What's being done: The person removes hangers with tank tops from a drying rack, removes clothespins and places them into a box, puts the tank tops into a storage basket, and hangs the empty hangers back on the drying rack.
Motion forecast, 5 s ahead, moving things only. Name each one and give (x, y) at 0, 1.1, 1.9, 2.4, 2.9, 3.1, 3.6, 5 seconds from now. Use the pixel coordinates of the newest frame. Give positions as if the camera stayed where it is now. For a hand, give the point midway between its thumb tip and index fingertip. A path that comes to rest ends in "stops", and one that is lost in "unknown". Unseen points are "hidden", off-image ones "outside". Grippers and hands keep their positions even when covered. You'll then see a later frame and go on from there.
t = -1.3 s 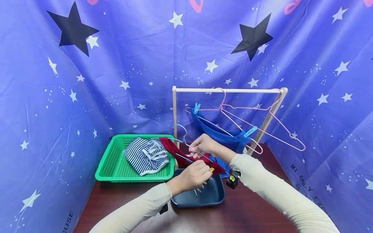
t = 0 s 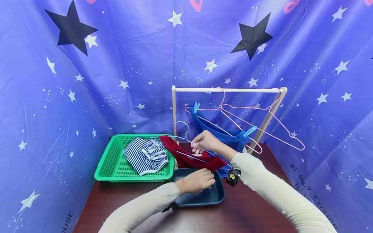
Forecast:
yellow clothespin: hidden (207, 190) (205, 193) (205, 195) (200, 192) stops
left hand: (217, 184) (214, 191) (206, 192) (206, 193) (202, 190) (202, 192) (205, 182) (176, 139)

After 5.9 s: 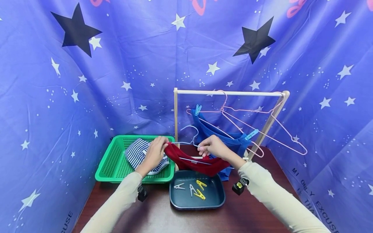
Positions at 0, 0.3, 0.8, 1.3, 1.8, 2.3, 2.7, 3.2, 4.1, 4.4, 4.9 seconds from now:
red tank top: (196, 164) (196, 164) (196, 164) (195, 165) (195, 164) (194, 164) (193, 163) (191, 161) stops
left hand: (172, 144) (172, 144) (170, 145) (170, 145) (168, 144) (167, 144) (166, 144) (162, 144) (155, 148) (155, 150) (152, 150)

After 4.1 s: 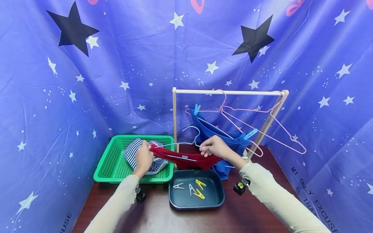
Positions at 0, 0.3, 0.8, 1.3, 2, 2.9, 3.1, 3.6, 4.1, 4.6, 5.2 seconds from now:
red tank top: (187, 160) (187, 160) (188, 161) (189, 162) (193, 163) (200, 161) (203, 160) (208, 160) (206, 161) (210, 174) (205, 172)
light blue wire hanger: (196, 150) (196, 150) (196, 145) (193, 144) (190, 143) (188, 140) (187, 139) (185, 136) (183, 131) (185, 126) (190, 133)
left hand: (154, 148) (154, 150) (151, 150) (160, 152) (174, 153) (192, 160) (197, 159) (205, 163) (205, 166) (208, 170) (203, 166)
right hand: (205, 150) (205, 149) (205, 146) (201, 145) (199, 144) (196, 141) (196, 140) (194, 138) (194, 132) (195, 125) (200, 133)

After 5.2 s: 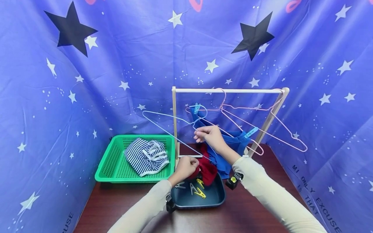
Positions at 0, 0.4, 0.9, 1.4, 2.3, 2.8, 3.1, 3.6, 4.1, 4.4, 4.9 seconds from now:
red tank top: (205, 171) (202, 168) (197, 163) (195, 161) (194, 156) (192, 152) (191, 149) (189, 145) (188, 140) (187, 135) (185, 127)
light blue wire hanger: (191, 132) (194, 137) (198, 138) (201, 141) (203, 142) (204, 142) (204, 142) (205, 142) stops
left hand: (204, 165) (199, 162) (194, 158) (192, 155) (196, 142) (195, 133) (194, 127) (192, 120) (191, 111) (191, 102) (187, 89)
right hand: (200, 133) (204, 137) (207, 139) (211, 141) (213, 142) (213, 142) (214, 142) (216, 142) stops

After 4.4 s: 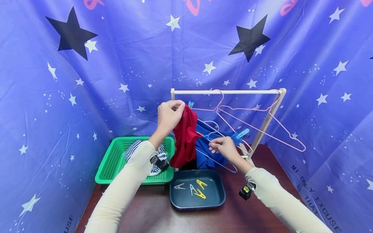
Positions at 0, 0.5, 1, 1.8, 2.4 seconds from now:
red tank top: (185, 136) (183, 128) (180, 120) (172, 115) (159, 106)
left hand: (189, 103) (185, 90) (179, 77) (162, 66) (139, 39)

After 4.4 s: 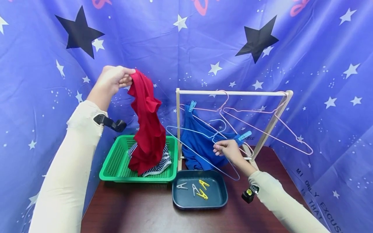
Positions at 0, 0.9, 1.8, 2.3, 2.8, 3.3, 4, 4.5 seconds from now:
red tank top: (148, 126) (154, 149) (157, 161) (158, 160) (159, 161) (160, 163) (160, 165) (157, 163)
left hand: (139, 71) (149, 117) (162, 148) (162, 157) (159, 163) (161, 163) (162, 163) (173, 154)

